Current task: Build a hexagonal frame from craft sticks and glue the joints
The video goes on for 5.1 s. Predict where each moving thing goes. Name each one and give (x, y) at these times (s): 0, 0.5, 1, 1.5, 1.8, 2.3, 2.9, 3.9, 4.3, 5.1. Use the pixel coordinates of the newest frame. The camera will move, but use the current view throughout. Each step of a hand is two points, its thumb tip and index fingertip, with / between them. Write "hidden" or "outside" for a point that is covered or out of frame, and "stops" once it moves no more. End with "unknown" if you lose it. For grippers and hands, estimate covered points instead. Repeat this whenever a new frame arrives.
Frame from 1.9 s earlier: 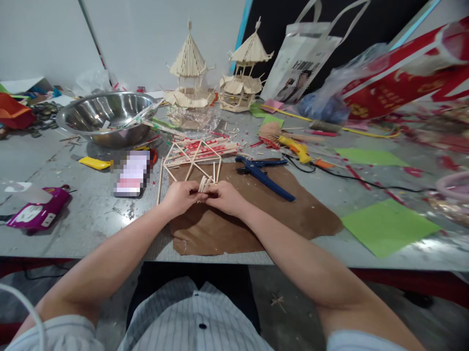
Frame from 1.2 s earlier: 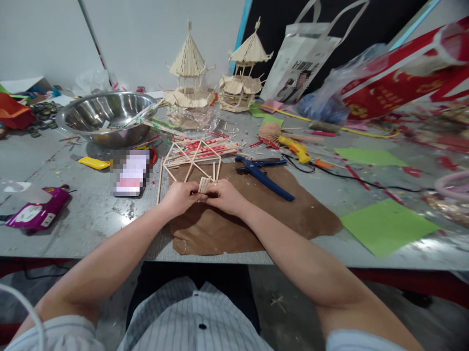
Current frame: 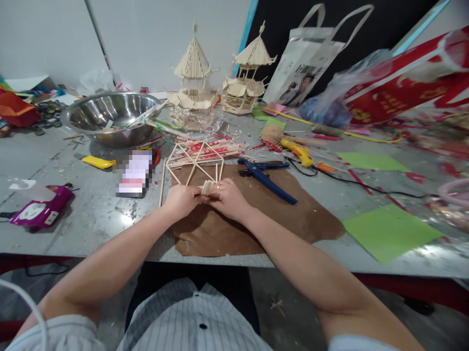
bundle of short wooden sticks: (207, 187) (208, 190) (207, 187) (208, 187) (207, 187) (206, 187) (207, 187) (207, 187) (208, 188) (219, 182)
left hand: (205, 197)/(200, 198) (206, 198)/(206, 196) (205, 196)/(201, 198) (206, 196)/(202, 198) (205, 196)/(202, 197) (206, 195)/(206, 196) (208, 196)/(206, 198) (207, 197)/(206, 199) (208, 197)/(205, 200) (192, 186)/(185, 189)
right hand: (202, 201)/(206, 202) (203, 202)/(204, 201) (202, 200)/(206, 200) (202, 199)/(208, 200) (203, 199)/(209, 200) (206, 195)/(204, 188) (204, 192)/(202, 191) (203, 193)/(207, 193) (204, 194)/(205, 193) (217, 179)/(218, 180)

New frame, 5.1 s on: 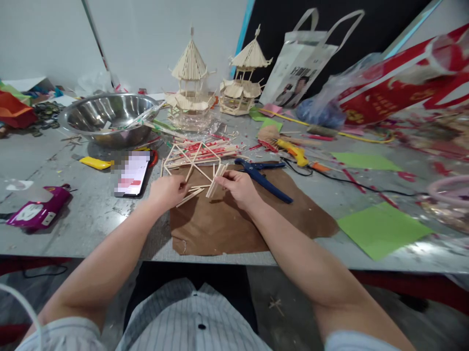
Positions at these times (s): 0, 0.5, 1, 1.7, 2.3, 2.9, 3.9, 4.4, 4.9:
bundle of short wooden sticks: (216, 181) (214, 183) (213, 185) (212, 184) (212, 184) (206, 184) (203, 185) (197, 186) (191, 179)
left hand: (190, 186)/(183, 189) (192, 197)/(185, 191) (190, 196)/(183, 196) (186, 199)/(187, 200) (193, 188)/(192, 191) (202, 192)/(203, 190) (205, 195)/(206, 193) (205, 194)/(205, 197) (196, 185)/(194, 190)
right hand: (214, 179)/(215, 180) (211, 182)/(212, 183) (209, 183)/(211, 184) (209, 184)/(211, 184) (209, 183)/(211, 184) (207, 185)/(204, 185) (202, 190)/(202, 189) (202, 192)/(201, 192) (205, 190)/(200, 184)

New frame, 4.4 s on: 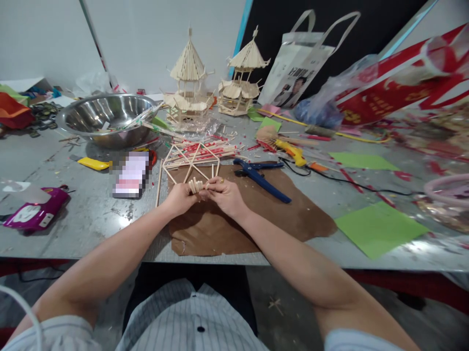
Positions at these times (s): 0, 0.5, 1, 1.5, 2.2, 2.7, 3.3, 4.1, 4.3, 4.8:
bundle of short wooden sticks: (196, 186) (189, 180) (171, 168) (172, 174) (173, 171) (173, 171) (175, 171) (167, 178) stops
hexagonal stick frame: (191, 164) (191, 164) (196, 167) (203, 158) (199, 182) (197, 184) (199, 185) (203, 186) stops
short wooden stick: hidden hidden hidden hidden hidden hidden hidden (186, 192) (190, 193) (196, 210)
left hand: (204, 194)/(204, 198) (194, 185)/(192, 190) (173, 175)/(170, 178) (171, 179)/(167, 179) (174, 184)/(171, 177) (168, 185)/(171, 176) (173, 184)/(172, 176) (181, 166)/(188, 165) (178, 164)/(187, 163) (194, 192)/(196, 194)
right hand: (201, 193)/(199, 192) (204, 190)/(199, 185) (205, 190)/(208, 189) (216, 175)/(215, 178) (198, 207)/(200, 207) (228, 176)/(223, 175) (225, 177)/(225, 175) (187, 205)/(190, 204) (199, 204)/(198, 204) (207, 215)/(210, 217)

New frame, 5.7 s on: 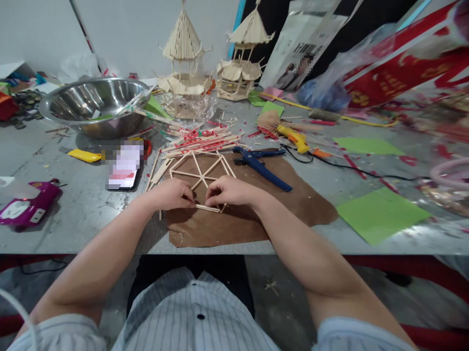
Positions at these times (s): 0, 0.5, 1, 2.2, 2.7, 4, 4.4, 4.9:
short wooden stick: (206, 208) (197, 205) (197, 205) (198, 205) (196, 193) (219, 159) (228, 166) (228, 166)
short wooden stick: hidden hidden hidden hidden hidden (182, 176) (200, 195) (207, 205)
left hand: (194, 206)/(195, 207) (191, 190)/(194, 194) (192, 194)/(194, 197) (189, 185)/(186, 190) (164, 176)/(157, 176) (179, 185)/(179, 184) (202, 196)/(198, 197) (201, 207)/(199, 204)
right hand: (206, 205)/(208, 205) (208, 208)/(208, 208) (210, 208)/(210, 209) (211, 208)/(211, 210) (209, 197)/(210, 200) (225, 167)/(225, 169) (203, 194)/(204, 195) (209, 205)/(211, 206)

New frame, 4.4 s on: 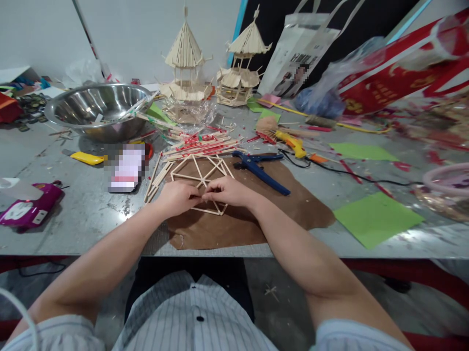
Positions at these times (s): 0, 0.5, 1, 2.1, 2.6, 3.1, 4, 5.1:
hexagonal stick frame: (202, 181) (202, 181) (194, 172) (199, 177) (194, 167) (195, 169) (197, 172) (192, 168)
short wooden stick: (200, 198) (207, 207) (207, 198) hidden hidden hidden hidden (198, 193)
left hand: (202, 199)/(199, 200) (201, 209)/(199, 206) (201, 199)/(195, 197) (206, 203)/(202, 202) (199, 185)/(195, 184) (200, 190)/(197, 188) (203, 199)/(197, 199) (190, 193)/(188, 194)
right hand: (204, 196)/(205, 198) (210, 208)/(211, 209) (204, 185)/(200, 182) (225, 178)/(215, 182) (212, 172)/(208, 178) (216, 173)/(213, 182) (204, 182)/(203, 182) (205, 193)/(205, 194)

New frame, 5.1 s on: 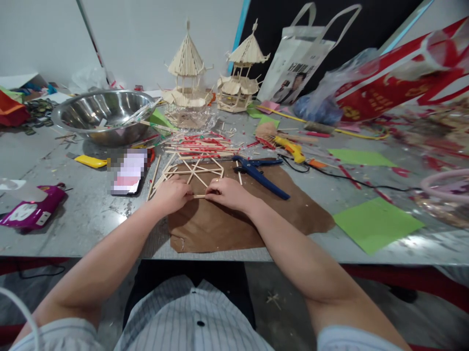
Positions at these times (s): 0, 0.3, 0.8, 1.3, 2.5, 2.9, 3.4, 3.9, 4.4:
short wooden stick: (199, 196) (200, 196) (200, 196) (202, 196) (202, 196) (204, 196) (199, 187) (198, 185) (203, 187)
right hand: (206, 197)/(206, 197) (209, 196)/(206, 197) (211, 196)/(210, 198) (212, 192)/(211, 195) (214, 195)/(213, 196) (214, 194)/(213, 197) (255, 156)/(252, 155) (280, 150)/(276, 147) (294, 148)/(301, 151)

